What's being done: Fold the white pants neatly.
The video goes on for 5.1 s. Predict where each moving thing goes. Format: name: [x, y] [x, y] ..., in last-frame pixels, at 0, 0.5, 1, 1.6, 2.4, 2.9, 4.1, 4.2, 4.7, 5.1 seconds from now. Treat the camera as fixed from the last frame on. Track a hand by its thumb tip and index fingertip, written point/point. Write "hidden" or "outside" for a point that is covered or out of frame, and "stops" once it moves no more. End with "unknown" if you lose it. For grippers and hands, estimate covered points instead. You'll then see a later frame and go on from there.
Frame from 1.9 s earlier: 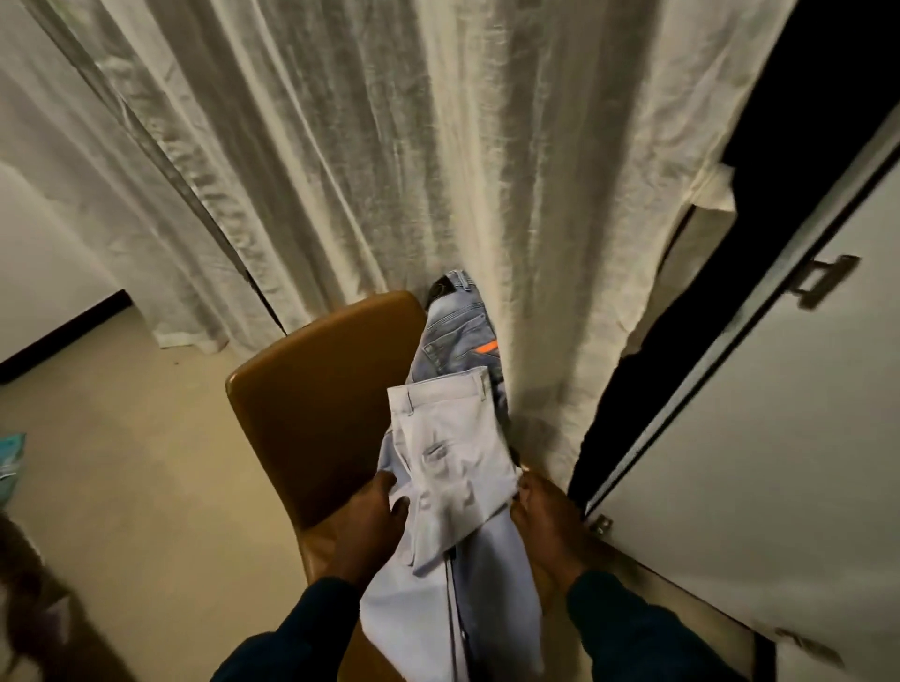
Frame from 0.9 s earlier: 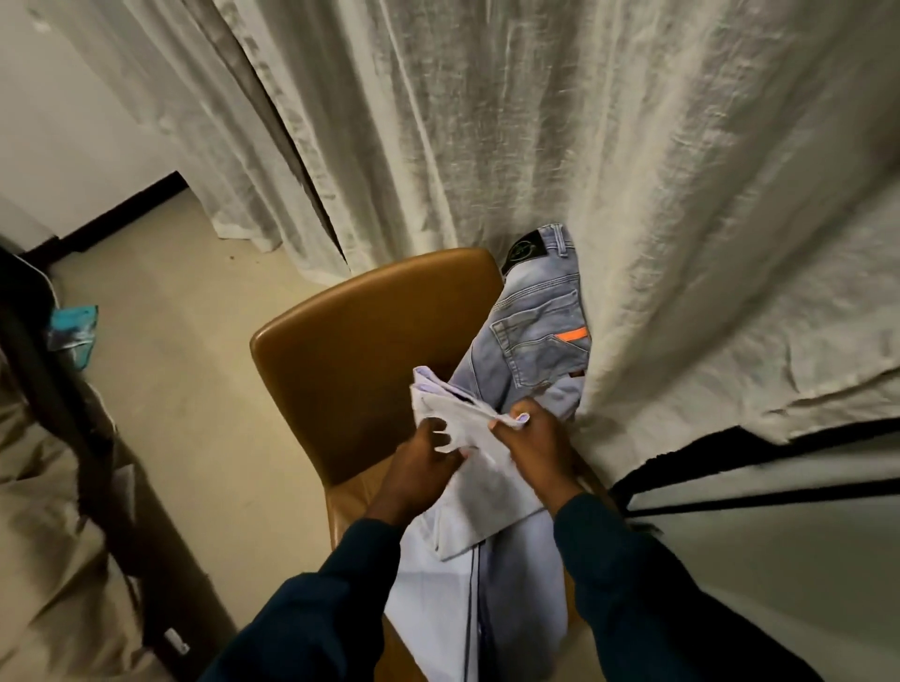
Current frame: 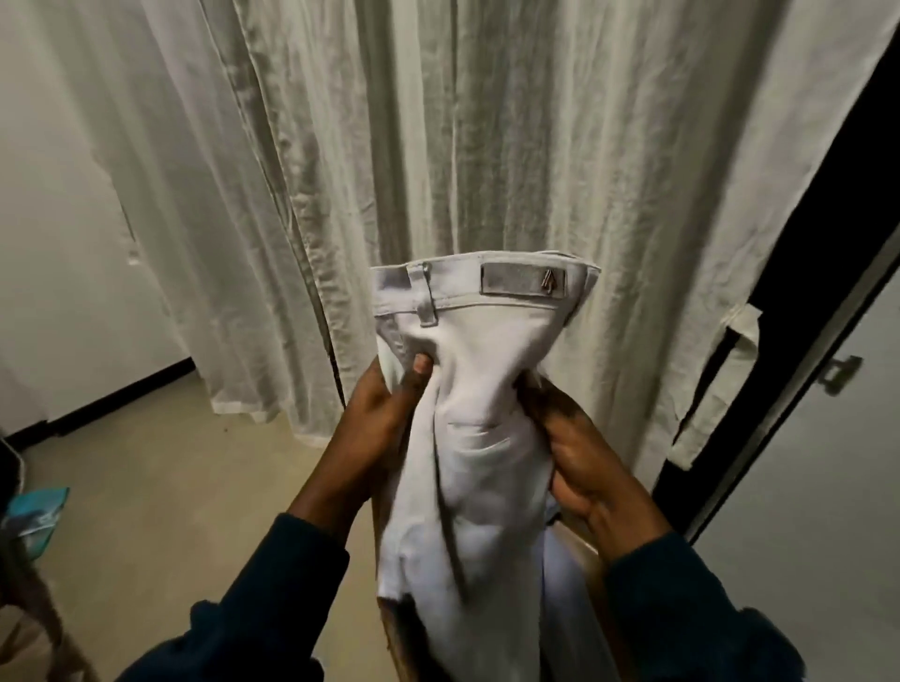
white pants: [475, 478] [456, 457] [431, 366] [321, 370] outside outside outside outside outside outside
left hand: [433, 352]/[428, 345] [440, 336]/[457, 327] [272, 264]/[304, 265] [87, 284]/[104, 292] outside outside outside outside outside outside
right hand: [520, 377]/[494, 366] [495, 324]/[473, 336] [544, 223]/[542, 218] [356, 223]/[350, 241] [2, 259]/outside outside outside outside outside outside

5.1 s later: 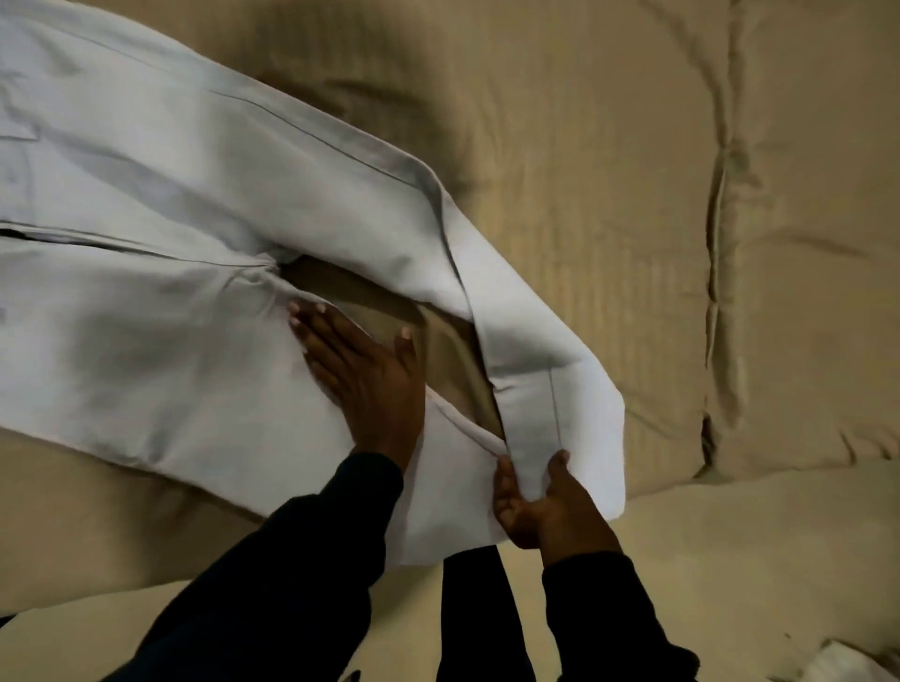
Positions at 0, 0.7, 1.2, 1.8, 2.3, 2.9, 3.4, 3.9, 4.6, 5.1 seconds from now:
white pants: [288, 267] [459, 172] [453, 177] [445, 169] [470, 167] [525, 148] [427, 170] [325, 202] [315, 207] [420, 149]
left hand: [394, 327]/[320, 314] [515, 274]/[471, 262] [530, 228]/[527, 212] [595, 218]/[593, 250] [513, 180]/[507, 120] [501, 181]/[491, 123] [498, 183]/[491, 125] [331, 99]/[309, 43] [467, 167]/[456, 121] [525, 135]/[525, 81]
right hand: [555, 439]/[516, 468] [658, 287]/[649, 283] [738, 225]/[748, 222] [772, 248]/[792, 266] [677, 189]/[700, 149] [563, 182]/[584, 133] [653, 181]/[686, 150] [507, 92]/[506, 81] [565, 59]/[564, 40] [750, 164]/[711, 171]

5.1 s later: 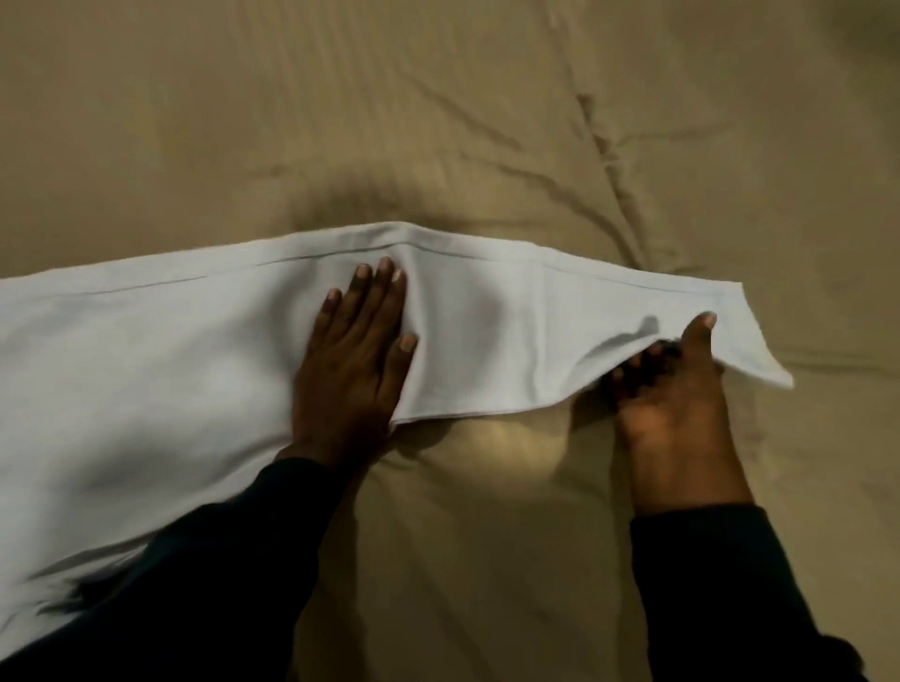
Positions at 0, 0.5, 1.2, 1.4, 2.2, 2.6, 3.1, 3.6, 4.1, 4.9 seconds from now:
white pants: [211, 422] [237, 422] [211, 429] [184, 444] [115, 539] [122, 566] [149, 608] outside outside [333, 633]
left hand: [403, 332]/[392, 274] [411, 340]/[397, 280] [408, 340]/[397, 283] [415, 348]/[402, 285] outside [148, 632]/[176, 571] outside outside outside [563, 575]/[528, 574]
right hand: [683, 312]/[643, 318] [705, 285]/[759, 293] [641, 289]/[683, 255] [477, 464]/[509, 400] [124, 411]/[146, 336] [201, 634]/[205, 602] outside outside outside [886, 562]/[880, 558]

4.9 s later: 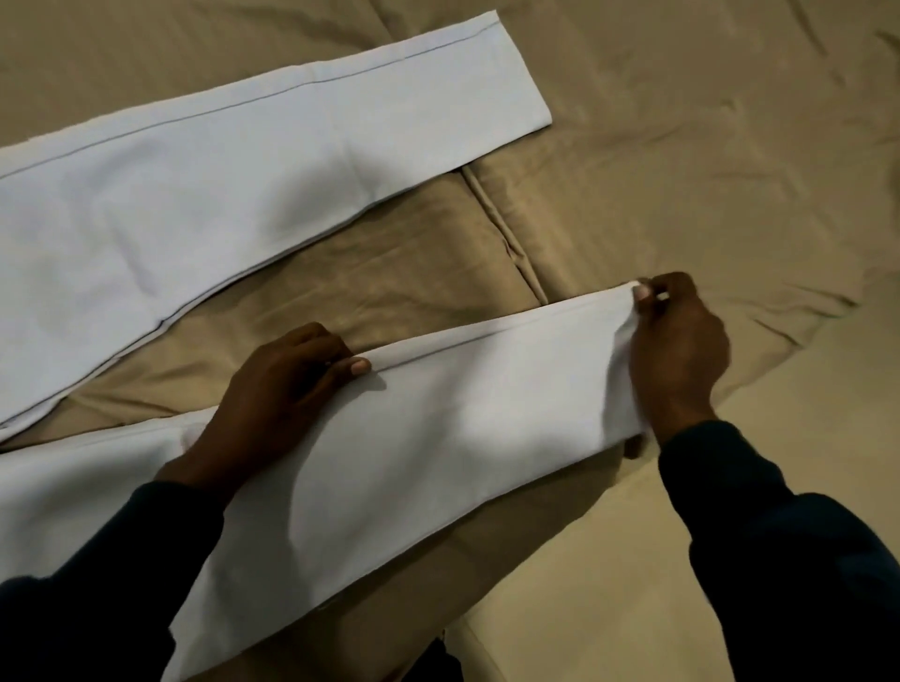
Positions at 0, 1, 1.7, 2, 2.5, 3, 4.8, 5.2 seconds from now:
white pants: [155, 450] [126, 413] [67, 444] [33, 437] outside [32, 431] [27, 241] [38, 231]
left hand: [363, 357]/[353, 376] [115, 421]/[77, 395] [92, 613]/[27, 560] [66, 627]/[12, 581] outside [44, 587]/outside outside outside
right hand: [657, 282]/[662, 284] [380, 318]/[375, 314] [420, 423]/[453, 367] [55, 555]/[1, 504] [44, 607]/[8, 540] [133, 519]/[144, 441] outside/[408, 27] [381, 148]/[368, 154]

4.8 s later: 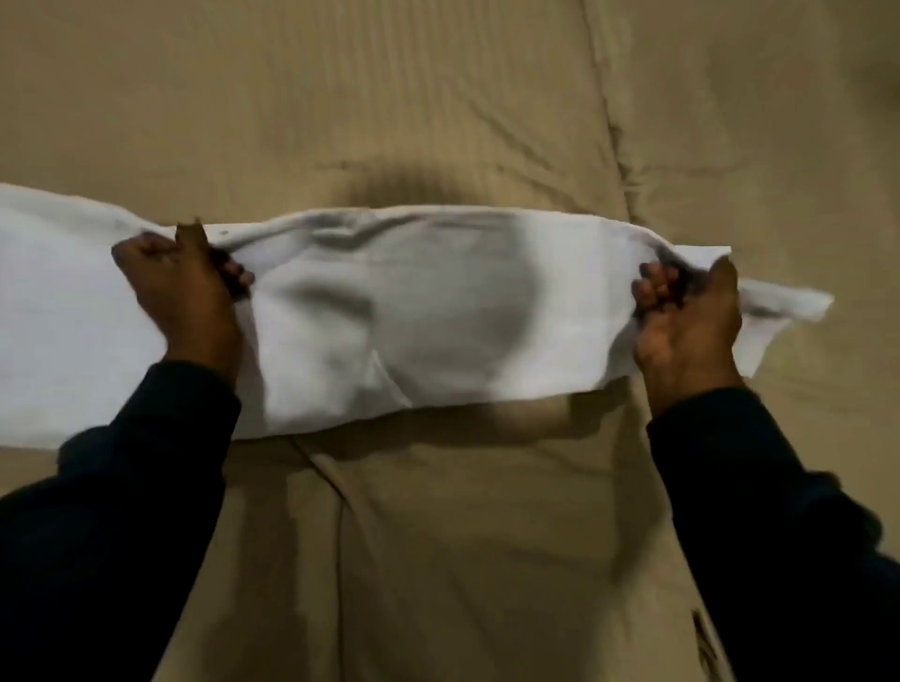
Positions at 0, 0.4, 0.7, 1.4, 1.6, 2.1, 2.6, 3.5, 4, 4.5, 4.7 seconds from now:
white pants: [337, 323] [339, 309] [330, 311] [373, 383] [384, 376] [347, 380] [232, 379] [223, 390] [301, 373] [381, 374] [404, 369]
left hand: [183, 221]/[165, 247] [296, 296]/[296, 306] [301, 381]/[325, 388] [140, 436]/[152, 436] [131, 432]/[132, 448] [73, 437]/[100, 443] outside [73, 384]/[1, 351] [163, 383]/[118, 347] [547, 347]/[518, 302] [551, 349]/[531, 305]
right hand: [713, 258]/[673, 265] [598, 330]/[588, 333] [559, 338]/[551, 363] [621, 443]/[634, 449] [433, 398]/[434, 378] [276, 395]/[293, 338] [86, 261]/[111, 238] [135, 360]/[145, 304] [452, 339]/[470, 293] [599, 347]/[602, 302] [662, 347]/[669, 316]

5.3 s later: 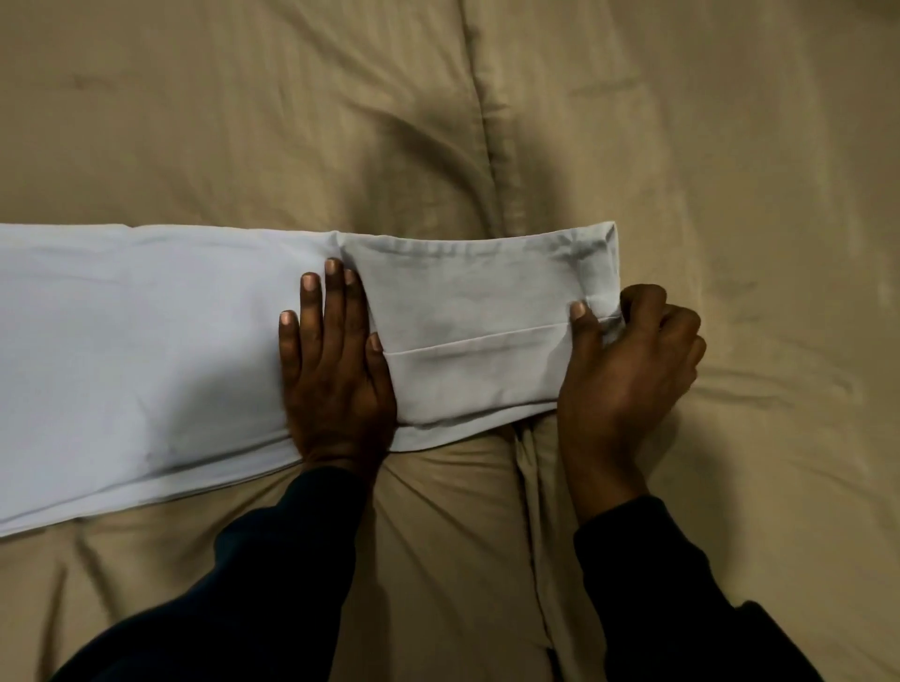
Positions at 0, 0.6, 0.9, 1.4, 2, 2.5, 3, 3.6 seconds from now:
white pants: [183, 359] [152, 368] [109, 370] [123, 371] [101, 373] outside outside outside
left hand: [363, 335]/[336, 273] [368, 334]/[341, 277] [363, 344]/[330, 285] [397, 369]/[381, 300] [395, 334]/[404, 295] [132, 300]/[181, 331] [113, 329]/[117, 321] [79, 295]/[75, 227]
right hand: [583, 305]/[621, 307] [457, 359]/[471, 292] [601, 370]/[655, 389] [647, 354]/[660, 354] [604, 339]/[646, 297] [193, 456]/[166, 383] [256, 354]/[288, 273] [271, 346]/[294, 278]

